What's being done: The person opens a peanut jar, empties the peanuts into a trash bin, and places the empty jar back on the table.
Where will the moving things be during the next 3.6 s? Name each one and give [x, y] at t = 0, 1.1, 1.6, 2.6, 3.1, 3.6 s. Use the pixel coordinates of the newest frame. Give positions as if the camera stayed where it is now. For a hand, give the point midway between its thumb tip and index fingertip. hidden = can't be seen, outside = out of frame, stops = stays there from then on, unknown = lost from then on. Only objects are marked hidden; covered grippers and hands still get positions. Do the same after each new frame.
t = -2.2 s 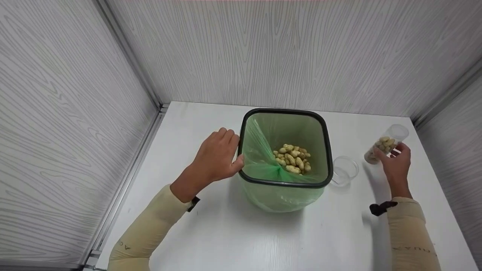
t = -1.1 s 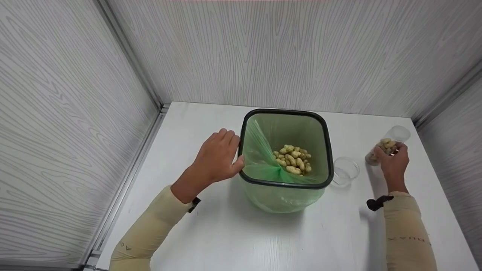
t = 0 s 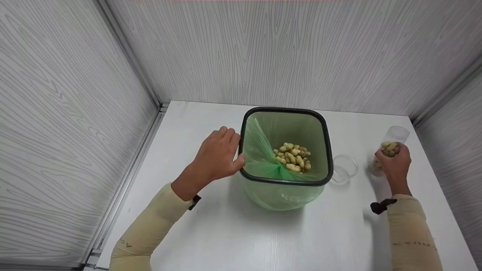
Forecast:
tall clear plastic peanut jar: [389, 151] [389, 142] [384, 135] [374, 127] [365, 128] [359, 126]
translucent round jar lid: [398, 133] [394, 121] [389, 111] [367, 103] [350, 108] [337, 110]
left hand: [234, 146] [234, 145] [234, 145] [241, 137] [251, 134] [264, 126]
right hand: [384, 143] [384, 135] [378, 128] [367, 121] [358, 123] [348, 121]

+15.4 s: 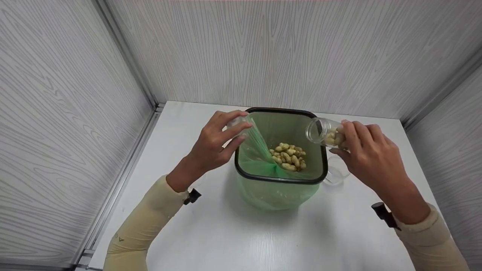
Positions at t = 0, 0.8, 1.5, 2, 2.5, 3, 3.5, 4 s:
tall clear plastic peanut jar: [343, 137] [349, 140] [353, 144] [355, 146] stops
translucent round jar lid: [240, 126] [217, 142] [218, 165] [219, 184] [218, 190] stops
left hand: [244, 127] [224, 138] [223, 160] [223, 181] [221, 189] [221, 189] [222, 189] [222, 182]
right hand: [336, 133] [343, 134] [346, 139] [349, 140] [351, 143] stops

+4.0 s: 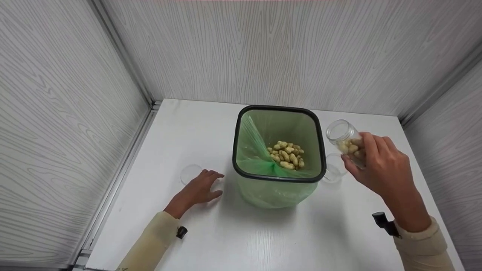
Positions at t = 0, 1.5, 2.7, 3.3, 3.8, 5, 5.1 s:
tall clear plastic peanut jar: [355, 147] [356, 148] [356, 146] [358, 141] [358, 136] [355, 127] [355, 127]
left hand: [220, 181] [224, 147] [232, 137] stops
right hand: [350, 143] [354, 143] [353, 140] [354, 135] [353, 131] [349, 122] [348, 121]

